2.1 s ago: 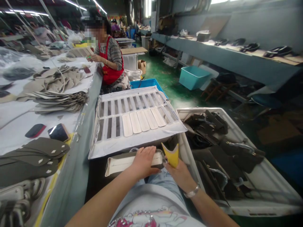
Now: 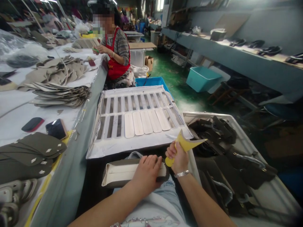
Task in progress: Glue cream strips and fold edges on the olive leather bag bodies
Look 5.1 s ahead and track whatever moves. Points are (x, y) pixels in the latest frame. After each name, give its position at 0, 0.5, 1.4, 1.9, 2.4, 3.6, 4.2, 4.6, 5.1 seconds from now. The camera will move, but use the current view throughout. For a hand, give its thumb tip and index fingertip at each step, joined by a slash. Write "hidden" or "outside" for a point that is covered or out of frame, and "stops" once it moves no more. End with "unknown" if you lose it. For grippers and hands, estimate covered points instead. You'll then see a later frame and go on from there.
yellow plastic scraper tool: (184, 145) (171, 141) (174, 150) (172, 159) (130, 162) (113, 160) (121, 164) (128, 165) (137, 186)
olive leather bag body with cream strip: (134, 172) (134, 172) (133, 177) (131, 178) (133, 178) (138, 172) (135, 166) (134, 173) (126, 175)
left hand: (161, 182)/(162, 158) (164, 183)/(164, 159) (94, 170)/(109, 161) (93, 172)/(108, 163) (96, 170)/(107, 163) (100, 176)/(108, 175) (102, 161)/(111, 157) (100, 162)/(113, 159) (104, 167)/(111, 163)
right hand: (176, 140)/(173, 144) (165, 140)/(164, 144) (163, 148)/(161, 150) (163, 158)/(161, 158) (124, 161)/(137, 162) (93, 167)/(105, 161) (106, 160)/(112, 162) (119, 157)/(123, 157) (128, 187)/(131, 181)

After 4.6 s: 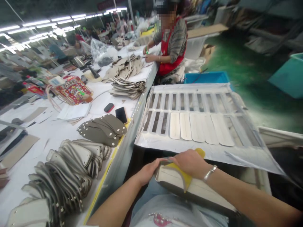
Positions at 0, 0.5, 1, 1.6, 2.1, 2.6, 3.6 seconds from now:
yellow plastic scraper tool: (184, 174) (212, 214) (164, 209) (152, 203) (159, 194) (163, 196) (169, 213)
olive leather bag body with cream strip: (196, 189) (183, 185) (192, 192) (197, 193) (202, 188) (204, 191) (203, 196)
left hand: (159, 159)/(168, 160) (162, 165)/(165, 163) (151, 160)/(163, 161) (152, 162)/(165, 162) (162, 161)/(168, 162) (165, 163)/(168, 163) (178, 165)/(175, 164)
right hand: (175, 161)/(176, 162) (203, 210)/(197, 199) (163, 204)/(163, 207) (155, 193)/(152, 197) (161, 189)/(156, 197) (164, 190)/(160, 196) (173, 199)/(167, 205)

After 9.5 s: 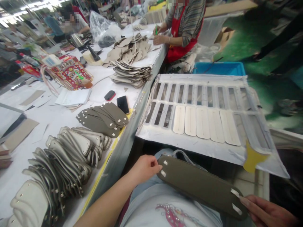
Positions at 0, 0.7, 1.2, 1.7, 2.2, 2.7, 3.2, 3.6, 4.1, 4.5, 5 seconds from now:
olive leather bag body with cream strip: (189, 161) (208, 174) (209, 174) (209, 174) (234, 187) (215, 176) (201, 169) (196, 171) (198, 168) (187, 165) (193, 171)
olive leather base panel with metal studs: (200, 187) (200, 189) (207, 189) (205, 188) (206, 190) (211, 191) (203, 187) (196, 184) (196, 184) (187, 180) (193, 185)
left hand: (161, 166)/(156, 171) outside/(247, 194) (239, 222)/(251, 197) (240, 222)/(248, 196) outside/(253, 220) (215, 207)/(223, 189) (163, 167)/(158, 169) (161, 165)/(155, 167) (161, 165)/(160, 159) (173, 188)/(181, 159) (180, 192)/(189, 169)
right hand: (238, 196)/(243, 210) (251, 205)/(260, 218) (257, 209)/(267, 222) (255, 207)/(262, 219) (252, 208)/(261, 221) (258, 212)/(265, 195) (174, 187)/(173, 161) (170, 181)/(170, 160) (172, 184)/(168, 167) (199, 200)/(198, 169) (199, 201)/(200, 173)

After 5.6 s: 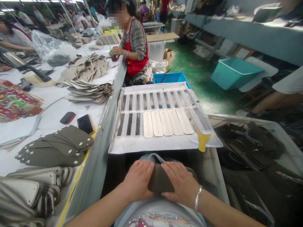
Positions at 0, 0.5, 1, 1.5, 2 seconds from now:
olive leather bag body with cream strip: (159, 165) (162, 193) (162, 199) (167, 204) (174, 203)
olive leather base panel with metal studs: (160, 178) (162, 179) (162, 183) (163, 185) (166, 186)
left hand: (155, 188)/(156, 168) (156, 197)/(160, 183) (157, 215)/(159, 190) (163, 206)/(163, 182) (173, 213)/(176, 188)
right hand: (164, 192)/(162, 166) (169, 196)/(164, 178) (169, 208)/(167, 191) (204, 189)/(198, 175) (197, 184)/(194, 179)

